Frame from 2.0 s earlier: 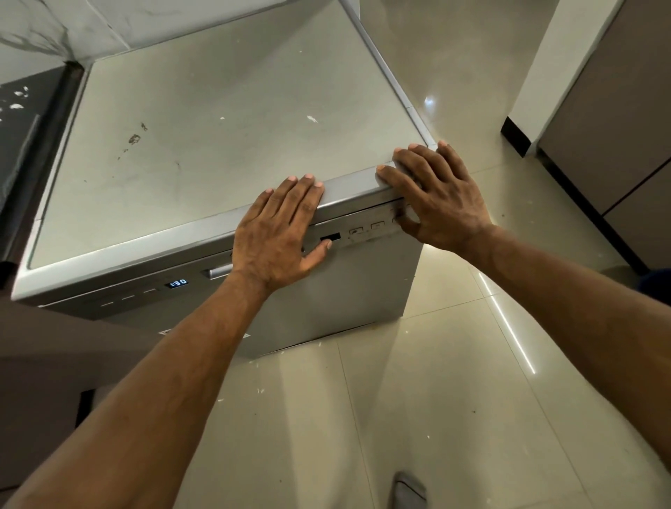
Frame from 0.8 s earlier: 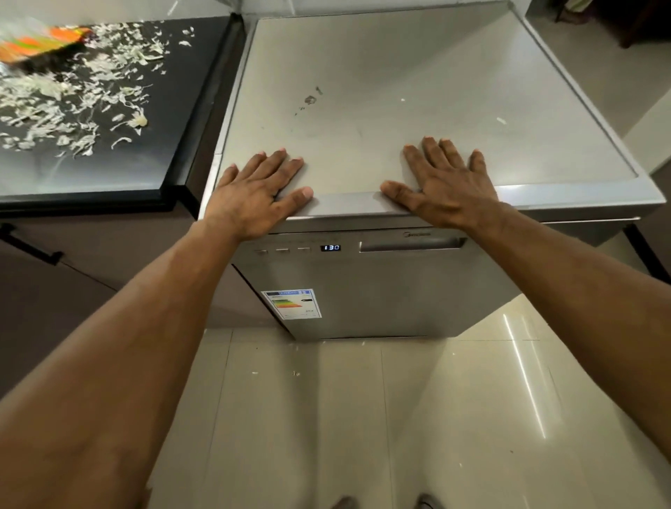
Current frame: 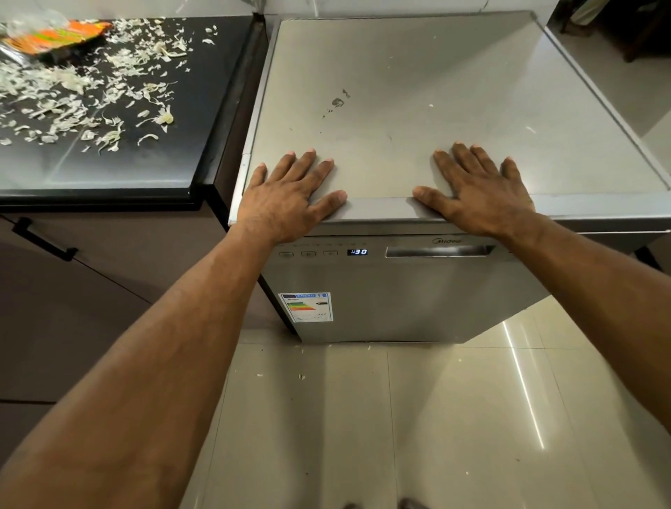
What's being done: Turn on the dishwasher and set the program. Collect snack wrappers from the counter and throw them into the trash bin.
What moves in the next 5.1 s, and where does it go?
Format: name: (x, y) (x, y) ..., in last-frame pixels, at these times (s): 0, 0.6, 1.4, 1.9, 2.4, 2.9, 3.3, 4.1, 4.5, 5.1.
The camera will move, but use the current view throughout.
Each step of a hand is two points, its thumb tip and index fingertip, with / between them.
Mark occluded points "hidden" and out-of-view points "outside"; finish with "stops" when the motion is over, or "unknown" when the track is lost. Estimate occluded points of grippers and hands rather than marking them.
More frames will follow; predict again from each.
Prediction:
left hand: (340, 191)/(328, 154) (341, 191)/(328, 154) (340, 192)/(329, 156) (340, 190)/(327, 155) (336, 189)/(325, 154) (338, 192)/(325, 159) (341, 187)/(327, 155) (110, 105)/(81, 64) outside outside
right hand: (422, 186)/(439, 148) (421, 187)/(440, 148) (419, 188)/(438, 149) (421, 188)/(439, 146) (420, 188)/(439, 151) (419, 191)/(440, 157) (421, 186)/(441, 150) (181, 109)/(194, 60) outside/(17, 57) outside

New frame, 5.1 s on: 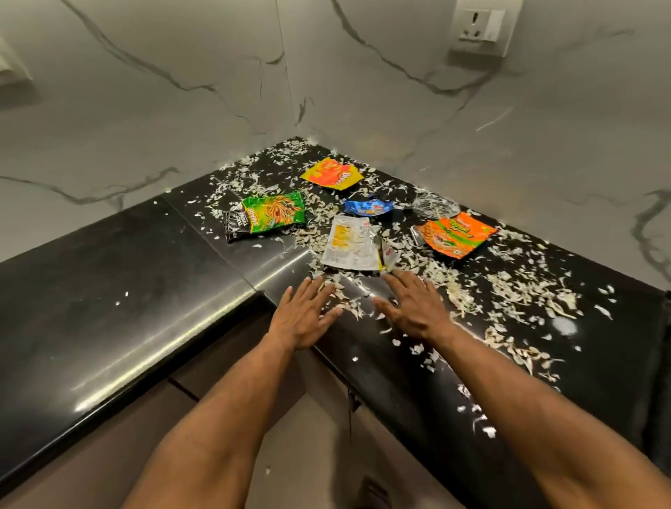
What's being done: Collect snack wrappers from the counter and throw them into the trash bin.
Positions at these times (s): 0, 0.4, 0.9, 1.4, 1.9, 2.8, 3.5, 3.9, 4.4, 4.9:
white snack wrapper: (353, 244) (353, 244) (353, 244) (355, 227) (354, 198) (353, 183) (315, 200) (288, 234) (226, 235) (214, 227)
orange snack wrapper: (456, 234) (456, 234) (456, 234) (456, 234) (456, 234) (438, 185) (333, 198) (281, 200) (214, 203) (196, 198)
green and black snack wrapper: (266, 214) (266, 214) (266, 214) (266, 214) (266, 214) (266, 214) (266, 214) (266, 214) (266, 214) (270, 199)
left hand: (339, 307)/(332, 279) (326, 264)/(320, 246) (334, 234)/(333, 228) (351, 216)/(345, 227) (350, 181)/(347, 197) (343, 169)/(350, 174) (330, 204)/(331, 210) (272, 205)/(271, 206) (206, 209)/(207, 204) (188, 204)/(189, 200)
right hand: (374, 297)/(383, 271) (344, 266)/(352, 241) (337, 258)/(347, 243) (339, 238)/(339, 227) (392, 232)/(412, 218) (423, 202)/(435, 193) (335, 225)/(332, 209) (312, 210)/(323, 194) (273, 231)/(273, 209) (282, 210)/(279, 200)

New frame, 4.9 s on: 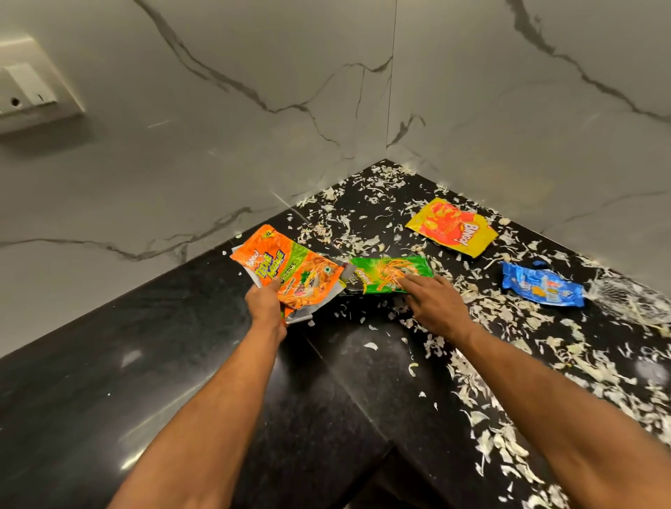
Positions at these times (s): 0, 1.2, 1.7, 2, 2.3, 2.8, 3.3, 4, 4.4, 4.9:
white snack wrapper: (308, 310) (364, 300) (362, 303) (365, 303) (370, 301) (383, 306) (403, 310) (404, 315) (426, 317) (450, 319)
orange snack wrapper: (287, 269) (357, 288) (357, 293) (360, 293) (365, 291) (375, 292) (395, 299) (395, 303) (417, 303) (444, 306)
green and black snack wrapper: (386, 275) (368, 234) (373, 247) (377, 248) (378, 247) (377, 266) (416, 277) (419, 279) (435, 281) (478, 300)
yellow and red Bingo wrapper: (452, 227) (452, 227) (451, 226) (458, 221) (447, 207) (395, 236) (410, 248) (409, 253) (428, 236) (460, 247)
small blue snack wrapper: (542, 285) (542, 285) (542, 285) (542, 285) (542, 285) (542, 285) (542, 285) (532, 254) (448, 257) (473, 269)
left hand: (279, 281)/(279, 273) (359, 242)/(359, 254) (357, 262)/(347, 269) (359, 261)/(348, 267) (360, 260)/(349, 267) (372, 250)/(378, 262) (398, 268)/(386, 272) (399, 272)/(386, 276) (420, 273)/(424, 274) (456, 276)/(442, 276)
right hand: (404, 295)/(396, 275) (366, 276)/(359, 255) (456, 259)/(462, 237) (476, 249)/(475, 249) (468, 215)/(467, 224) (395, 277)/(392, 276) (485, 283)/(494, 261) (531, 264)/(533, 257) (445, 284)/(436, 274) (506, 278)/(496, 269)

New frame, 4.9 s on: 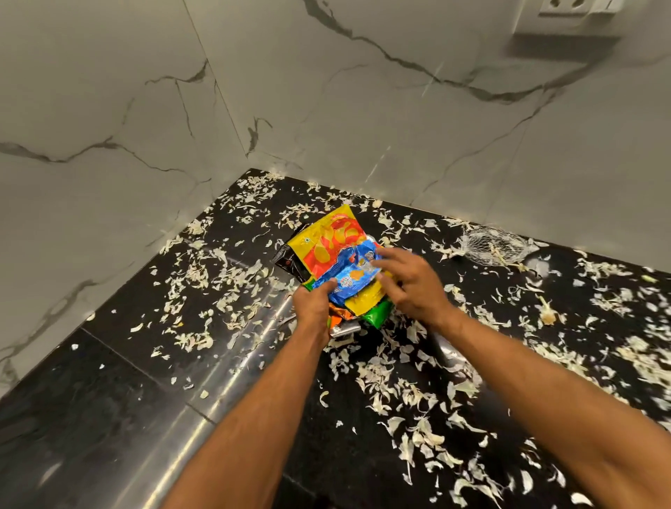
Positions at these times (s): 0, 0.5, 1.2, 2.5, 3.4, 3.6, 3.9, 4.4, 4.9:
white snack wrapper: (345, 329) (350, 324) (337, 329) outside outside outside outside outside outside
orange snack wrapper: (339, 314) (342, 310) (324, 318) outside outside outside outside outside outside
green and black snack wrapper: (362, 302) (385, 295) (382, 269) (295, 491) outside outside outside outside outside
yellow and red Bingo wrapper: (333, 250) (341, 247) (311, 247) (192, 452) outside outside outside outside outside
small blue snack wrapper: (349, 271) (356, 266) (324, 270) (221, 464) outside outside outside outside outside
clear mesh wrapper: (497, 247) (510, 250) (341, 267) (249, 422) outside outside outside outside outside
left hand: (337, 282)/(324, 287) (340, 278)/(326, 284) (314, 278)/(322, 286) (232, 488)/(220, 473) outside outside outside outside outside
right hand: (379, 272)/(371, 262) (472, 256)/(477, 244) (336, 282)/(325, 272) (249, 455)/(262, 371) outside outside outside outside outside

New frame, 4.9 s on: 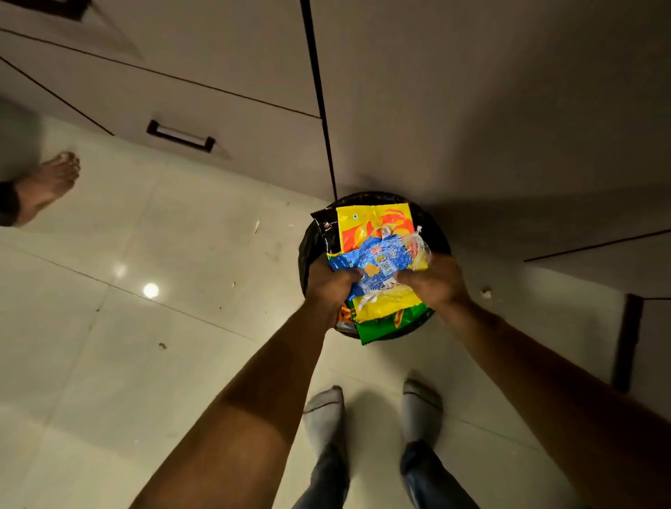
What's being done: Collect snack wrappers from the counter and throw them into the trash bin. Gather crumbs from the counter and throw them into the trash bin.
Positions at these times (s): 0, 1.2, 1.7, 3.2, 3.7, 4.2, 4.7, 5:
left hand: (362, 275)/(352, 261) (365, 283)/(363, 248) (379, 275)/(376, 232) unknown
right hand: (393, 277)/(402, 262) (372, 299)/(369, 274) (393, 284)/(394, 248) unknown

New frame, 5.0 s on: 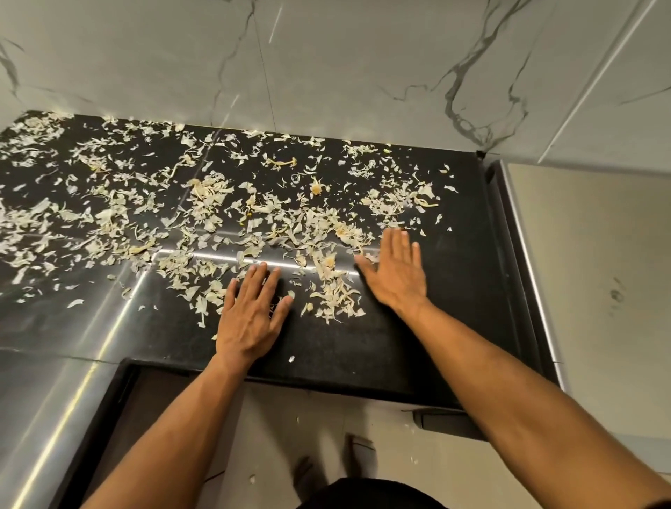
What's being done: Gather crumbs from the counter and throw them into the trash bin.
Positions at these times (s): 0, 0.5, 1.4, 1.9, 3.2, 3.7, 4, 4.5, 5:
pale flaky crumbs: (252, 215) (236, 217) (158, 237) (133, 239) (152, 202) (141, 202) (126, 202) (118, 198) (57, 208)
left hand: (287, 297)/(274, 267) (281, 294)/(267, 265) (201, 317)/(193, 286) (167, 297)/(155, 273) (81, 306)/(72, 288) (61, 317)/(54, 295) (49, 328)/(40, 307) outside outside
right hand: (359, 254)/(391, 228) (362, 278)/(387, 249) (237, 337)/(277, 278) (213, 387)/(211, 335) (156, 281)/(151, 244) (128, 296)/(119, 259) (111, 310)/(101, 272) (75, 295)/(80, 259) outside

